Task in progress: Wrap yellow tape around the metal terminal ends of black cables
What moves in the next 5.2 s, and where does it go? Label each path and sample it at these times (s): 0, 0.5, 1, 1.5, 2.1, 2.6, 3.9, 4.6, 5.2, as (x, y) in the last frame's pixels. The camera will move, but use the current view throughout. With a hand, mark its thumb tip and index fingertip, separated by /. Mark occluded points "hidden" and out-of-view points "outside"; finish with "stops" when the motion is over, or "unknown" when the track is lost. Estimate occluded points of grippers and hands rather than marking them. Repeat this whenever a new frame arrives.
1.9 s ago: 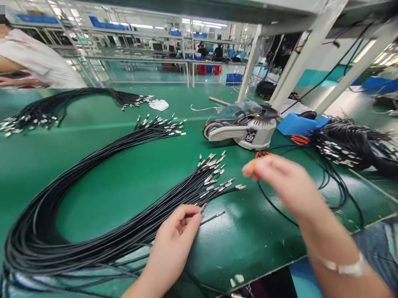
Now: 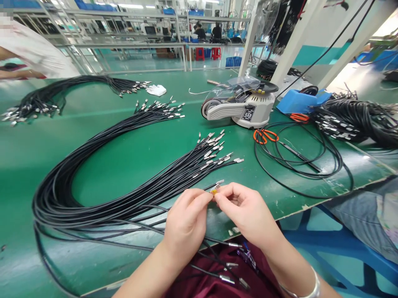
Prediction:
black cable with metal terminal: (211, 191) (214, 189) (211, 186) (208, 187) (207, 186) (205, 189) (214, 200) (227, 214) (219, 211)
piece of yellow tape: (214, 192) (216, 191) (211, 190) (209, 187) (209, 189) (206, 190) (217, 198) (222, 204) (226, 208)
left hand: (203, 201)/(215, 199) (203, 202)/(218, 194) (205, 198)/(214, 187) (202, 195)/(207, 192) (202, 194)/(206, 195) (202, 191)/(204, 200) (213, 204)/(212, 213) (228, 214)/(229, 224) (212, 215)/(214, 217)
right hand: (215, 197)/(218, 205) (215, 197)/(216, 204) (212, 194)/(211, 200) (221, 190)/(216, 186) (212, 194)/(212, 199) (209, 192)/(209, 197) (228, 195)/(223, 192) (232, 214)/(232, 219) (230, 205)/(233, 212)

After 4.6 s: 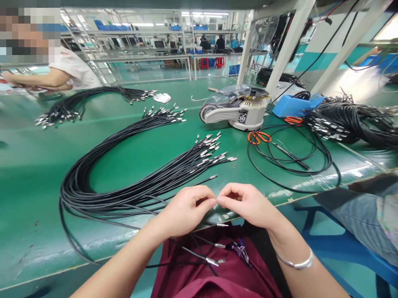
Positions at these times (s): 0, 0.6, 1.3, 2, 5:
left hand: (216, 199)/(217, 209) (204, 202)/(206, 204) (218, 202)/(215, 207) (221, 202)/(220, 211) (210, 177)/(212, 174)
right hand: (219, 201)/(220, 205) (219, 194)/(223, 201) (221, 197)/(225, 204) (225, 203)/(227, 209) (262, 108)/(260, 113)

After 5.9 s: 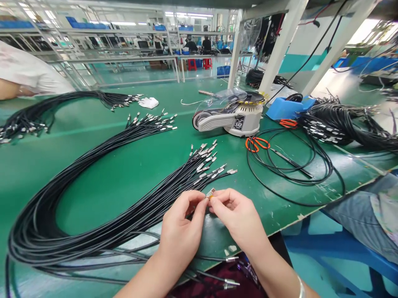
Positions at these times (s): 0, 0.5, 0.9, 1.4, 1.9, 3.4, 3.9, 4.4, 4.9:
left hand: (205, 203)/(206, 202) (202, 205)/(213, 203) (204, 205)/(213, 200) (203, 202)/(205, 200) (201, 201)/(205, 203) (198, 203)/(203, 200) stops

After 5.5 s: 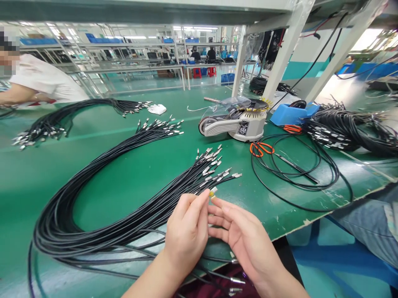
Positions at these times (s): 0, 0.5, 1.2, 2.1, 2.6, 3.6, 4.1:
black cable with metal terminal: (211, 192) (211, 192) (210, 197) (210, 212) (219, 209) (222, 221) (232, 224)
piece of yellow tape: (212, 195) (213, 193) (211, 197) (211, 211) (220, 208) (230, 217) hidden
left hand: (202, 205)/(210, 193) (206, 202)/(210, 196) (206, 200)/(210, 211) (211, 215)/(205, 233) (220, 212)/(216, 221) (218, 225)/(220, 234) (232, 225)/(232, 238)
right hand: (224, 204)/(213, 201) (213, 197)/(214, 202) (214, 200)/(215, 205) (212, 211)/(212, 202) (226, 204)/(225, 206) (236, 215)/(238, 221) (237, 220)/(240, 228)

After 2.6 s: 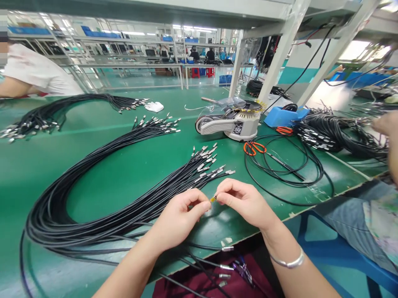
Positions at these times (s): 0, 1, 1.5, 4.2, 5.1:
black cable with metal terminal: (211, 201) (214, 213) (224, 216) hidden hidden
piece of yellow tape: (213, 200) (222, 210) hidden hidden hidden
left hand: (212, 204)/(209, 212) (210, 217)/(212, 225) (223, 216)/(223, 229) unknown
right hand: (218, 197)/(218, 199) (227, 207)/(229, 213) (228, 212)/(231, 220) (222, 187)/(226, 186) (245, 109)/(243, 112)

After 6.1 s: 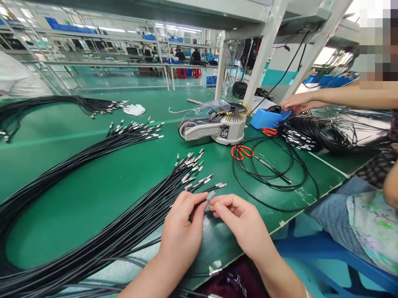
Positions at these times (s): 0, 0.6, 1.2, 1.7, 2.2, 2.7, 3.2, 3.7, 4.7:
black cable with metal terminal: (209, 198) (209, 199) (211, 197) (207, 194) (206, 194) (207, 195) (206, 199) (205, 199) (207, 227)
piece of yellow tape: (212, 204) (209, 201) (211, 198) (208, 197) (207, 195) (209, 197) (208, 200) (206, 198) (209, 225)
left hand: (203, 203)/(209, 199) (200, 208)/(210, 208) (200, 208)/(211, 204) (200, 205)/(207, 196) (200, 203)/(205, 200) (200, 203)/(205, 199) (201, 202)/(204, 210) (203, 201)/(202, 211) (210, 228)/(204, 243)
right hand: (214, 207)/(213, 213) (209, 202)/(210, 210) (210, 202)/(211, 211) (209, 200)/(207, 206) (222, 201)/(214, 194) (211, 200)/(210, 206) (212, 204)/(212, 212) (210, 203)/(209, 208) (213, 222)/(208, 218)

